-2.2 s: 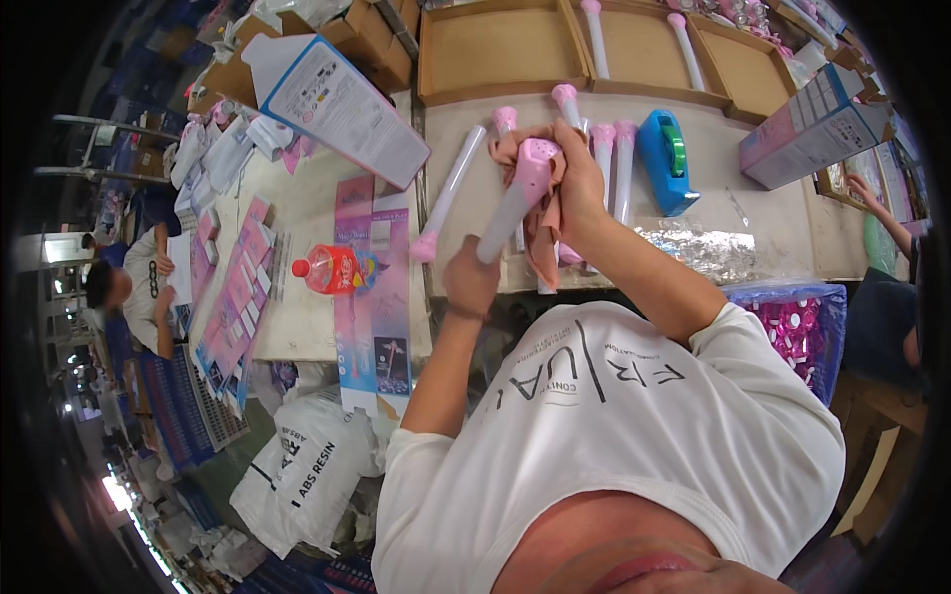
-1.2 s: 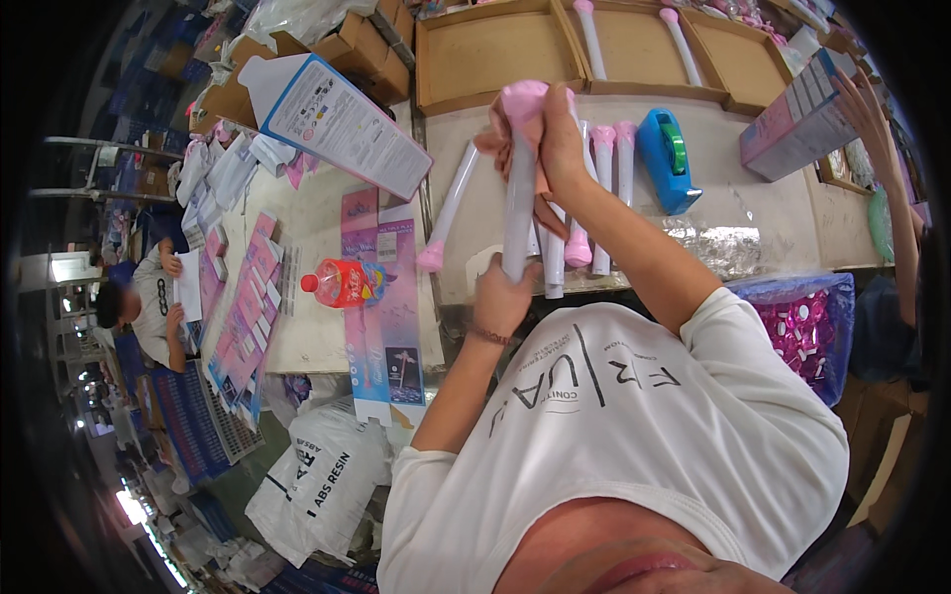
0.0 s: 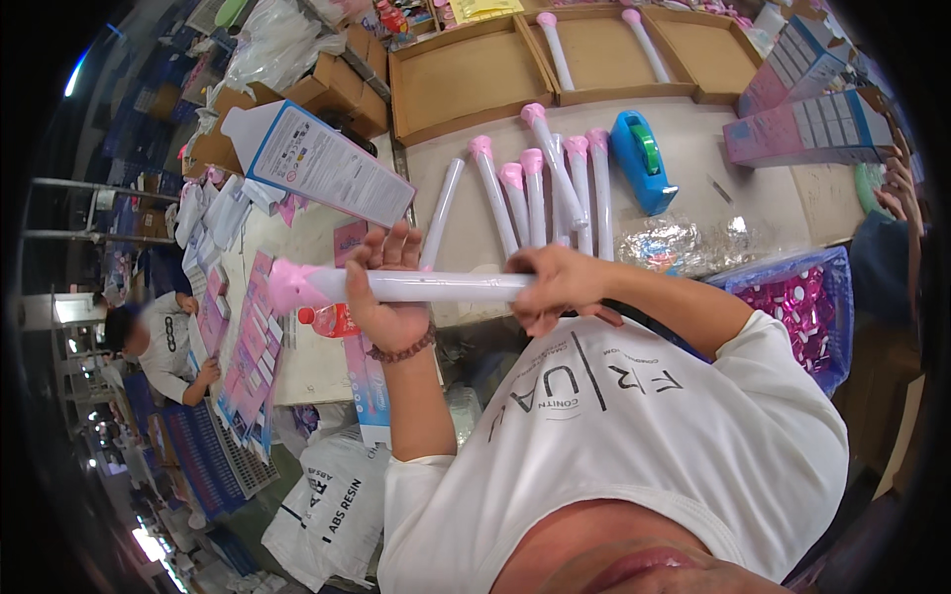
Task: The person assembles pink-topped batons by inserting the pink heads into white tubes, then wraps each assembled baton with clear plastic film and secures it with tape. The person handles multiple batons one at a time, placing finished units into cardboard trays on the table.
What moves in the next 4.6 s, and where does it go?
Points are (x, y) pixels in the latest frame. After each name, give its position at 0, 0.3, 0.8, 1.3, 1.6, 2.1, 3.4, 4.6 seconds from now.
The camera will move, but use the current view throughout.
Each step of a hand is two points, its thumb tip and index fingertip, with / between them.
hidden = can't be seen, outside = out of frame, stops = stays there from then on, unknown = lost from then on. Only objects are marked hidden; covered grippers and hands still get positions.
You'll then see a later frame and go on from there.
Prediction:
white baton with pink head: (423, 287) (512, 328) (511, 223) (573, 47) (603, 62) stops
white baton with pink head: (441, 214) (441, 214) (441, 214) (441, 214) (441, 214) (441, 207) (469, 225) (518, 293)
salmon-pink cloth: (565, 309) (575, 294) (593, 266) (620, 113) (603, 119) (579, 174) (567, 215) (524, 252)
left hand: (345, 270)/(360, 253) (557, 311)/(540, 292) (490, 180)/(507, 174) (506, 241)/(495, 236) (487, 253)/(482, 249) (448, 246)/(435, 248) (433, 176)/(439, 166) (544, 331)/(551, 307)
right hand: (522, 297)/(520, 289) (553, 236)/(559, 263) (585, 277)/(579, 261) (645, 84)/(609, 86) (644, 86)/(590, 87) (613, 123)/(573, 131) (587, 169)/(583, 184) (554, 268)/(538, 256)

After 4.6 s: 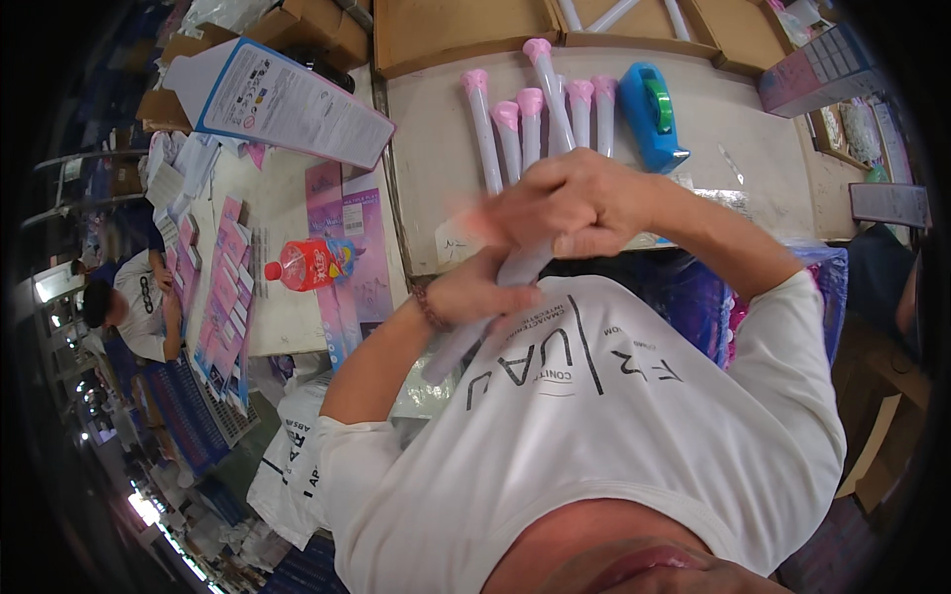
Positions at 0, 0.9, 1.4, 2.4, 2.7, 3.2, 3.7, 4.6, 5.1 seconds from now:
white baton with pink head: (513, 275) (435, 256) (437, 288) (576, 243) (631, 260) (634, 219) (627, 252) (482, 247) (471, 255)
salmon-pink cloth: (520, 217) (428, 183) (457, 244) (578, 176) (673, 266) (673, 205) (618, 264) (632, 313) (626, 319)
left hand: (534, 300)/(542, 272) (465, 258)/(442, 244) (466, 287)/(468, 266) (590, 313)/(576, 308) (624, 321)/(623, 304) (625, 289)/(607, 276) (632, 346)/(646, 337) (420, 258)/(447, 235) (458, 324)/(470, 236)
right hand: (556, 241)/(536, 221) (442, 210)/(424, 189) (467, 154)/(445, 171) (686, 109)/(553, 90) (677, 221)/(645, 223) (661, 183)/(647, 172) (620, 283)/(602, 279) (643, 271)/(606, 266) (628, 239)/(586, 263)

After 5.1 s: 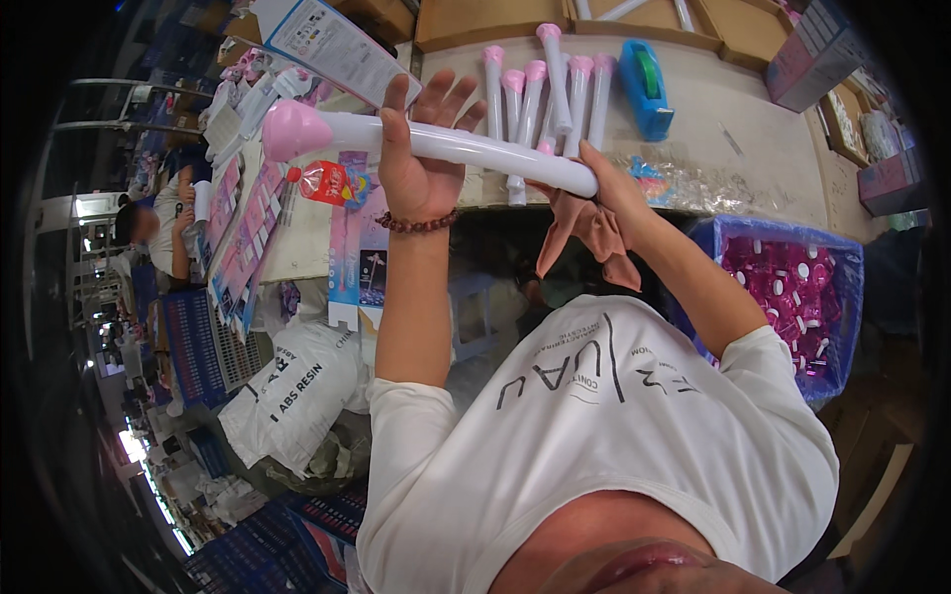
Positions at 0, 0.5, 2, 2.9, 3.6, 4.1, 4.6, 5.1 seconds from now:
white baton with pink head: (438, 143) (437, 152) outside stops
white baton with pink head: (493, 104) (493, 104) (493, 104) (485, 150) (475, 235) (534, 207) (533, 175) (600, 170)
salmon-pink cloth: (587, 230) (583, 184) (629, 107) (580, 97) (568, 215) (542, 189) (568, 153) (615, 114)
left hand: (381, 118)/(405, 74) (386, 110)/(411, 112) (509, 177)/(506, 175) (513, 167)/(505, 158) (570, 248)/(554, 234) (581, 231)/(582, 160) (579, 185)/(549, 145) (587, 244)/(569, 235)
right hand: (580, 142)/(548, 173) (571, 190)/(569, 166) (631, 80)/(629, 73) (633, 84)/(591, 69) (584, 190)/(605, 217) (574, 126)/(560, 160) (574, 120)/(565, 112) (708, 71)/(627, 65)

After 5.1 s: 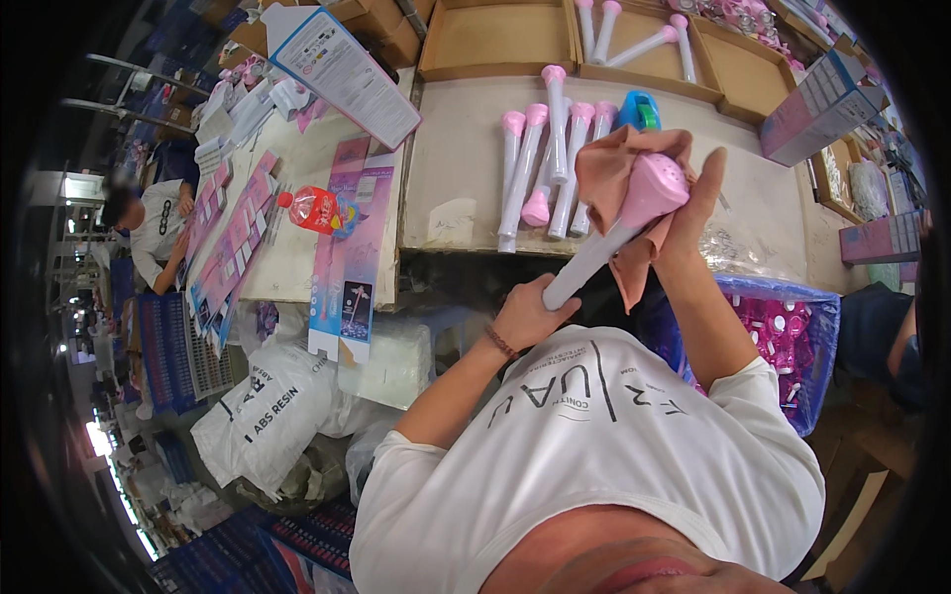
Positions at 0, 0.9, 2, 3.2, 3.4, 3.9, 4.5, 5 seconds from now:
white baton with pink head: (602, 245) (593, 191) (583, 317) (634, 69) (625, 40) stops
white baton with pink head: (520, 177) (520, 177) (520, 177) (520, 177) (520, 177) (522, 174) (553, 197) (608, 273)
salmon-pink cloth: (621, 186) (561, 265) (606, 270) (631, 150) (631, 112) (623, 166) (625, 136) (639, 259)
left hand: (575, 302)/(558, 290) (604, 290)/(590, 227) (628, 340)/(619, 323) (507, 238)/(504, 234) (499, 243)/(496, 240) (522, 203)/(507, 188) (558, 223)/(551, 197) (573, 305)/(577, 279)
right hand: (718, 152)/(640, 136) (550, 256)/(551, 250) (579, 233)/(572, 264) (626, 98)/(626, 116) (627, 80)/(624, 85) (660, 146)/(632, 132) (649, 135)/(619, 116) (650, 262)/(664, 269)

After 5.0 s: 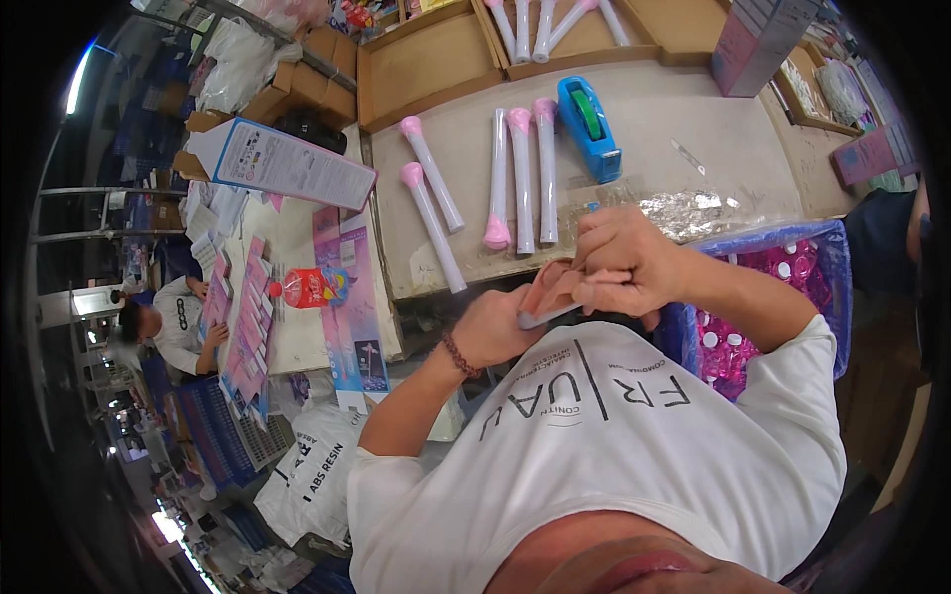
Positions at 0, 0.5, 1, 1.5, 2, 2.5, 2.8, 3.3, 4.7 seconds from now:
white baton with pink head: (542, 310) (547, 337) (491, 270) (497, 262) (525, 264) (538, 261) (546, 224) (519, 185) (438, 213)
salmon-pink cloth: (572, 287) (551, 343) (520, 236) (506, 191) (551, 170) (550, 176) (524, 177) (526, 255) (558, 305)
left hand: (544, 329)/(542, 302) (551, 353)/(560, 329) (528, 260)/(517, 235) (519, 262)/(504, 255) (519, 306)/(506, 294) (538, 316)/(534, 307) (557, 280)/(553, 268) (513, 287)/(485, 223) (494, 235)/(510, 209)
right hand: (581, 289)/(605, 286) (590, 307)/(568, 344) (548, 222)/(524, 229) (547, 182)/(522, 187) (542, 161)/(553, 158) (598, 110)/(548, 131) (569, 132)/(548, 103) (495, 229)/(504, 208) (528, 244)/(526, 274)

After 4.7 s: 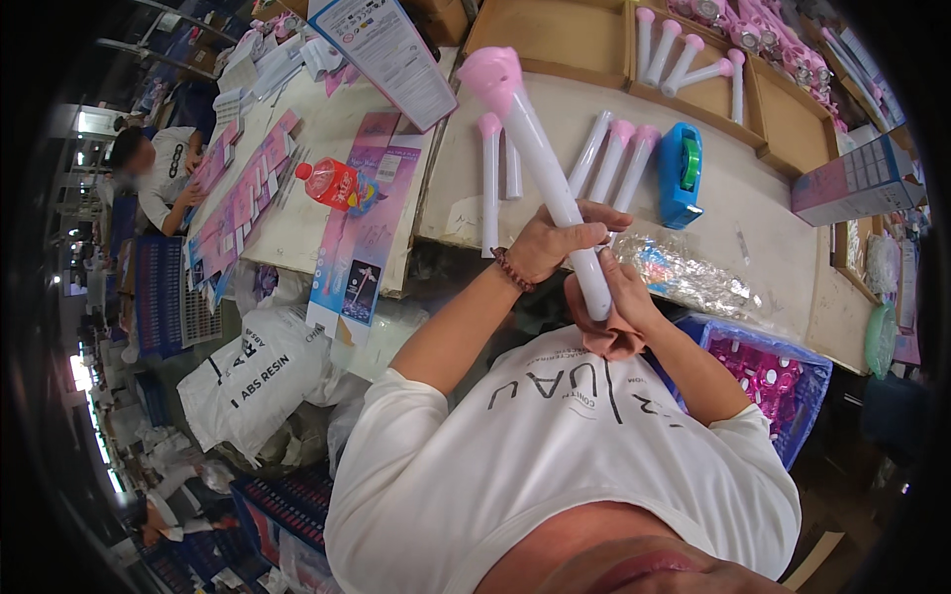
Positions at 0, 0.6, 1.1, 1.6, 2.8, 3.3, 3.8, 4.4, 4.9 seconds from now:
white baton with pink head: (550, 181) (589, 193) (578, 214) (577, 217) (561, 223) (543, 210) (541, 218) (554, 230) (613, 231)
salmon-pink cloth: (602, 319) (569, 157) (620, 165) (644, 156) (555, 249) (560, 230) (736, 284) (738, 262) (713, 229)
thin metal blade: (741, 248) (741, 248) (741, 248) (741, 248) (741, 248) (741, 248) (741, 248) (749, 216) (688, 196)
left hand: (599, 233)/(618, 216) (590, 236)/(583, 223) (583, 295)/(611, 285) (582, 294)/(607, 284) (565, 310)/(583, 306) (553, 276)/(569, 273) (546, 290)/(559, 283) (571, 289)/(580, 280) (624, 296)/(630, 289)
right hand: (604, 252)/(582, 276) (653, 133)/(590, 144) (664, 131)/(622, 160) (637, 161)/(622, 189) (569, 280)/(608, 272) (577, 266)/(591, 269) (741, 272)/(749, 267) (747, 233)/(746, 231) (697, 216)/(704, 204)

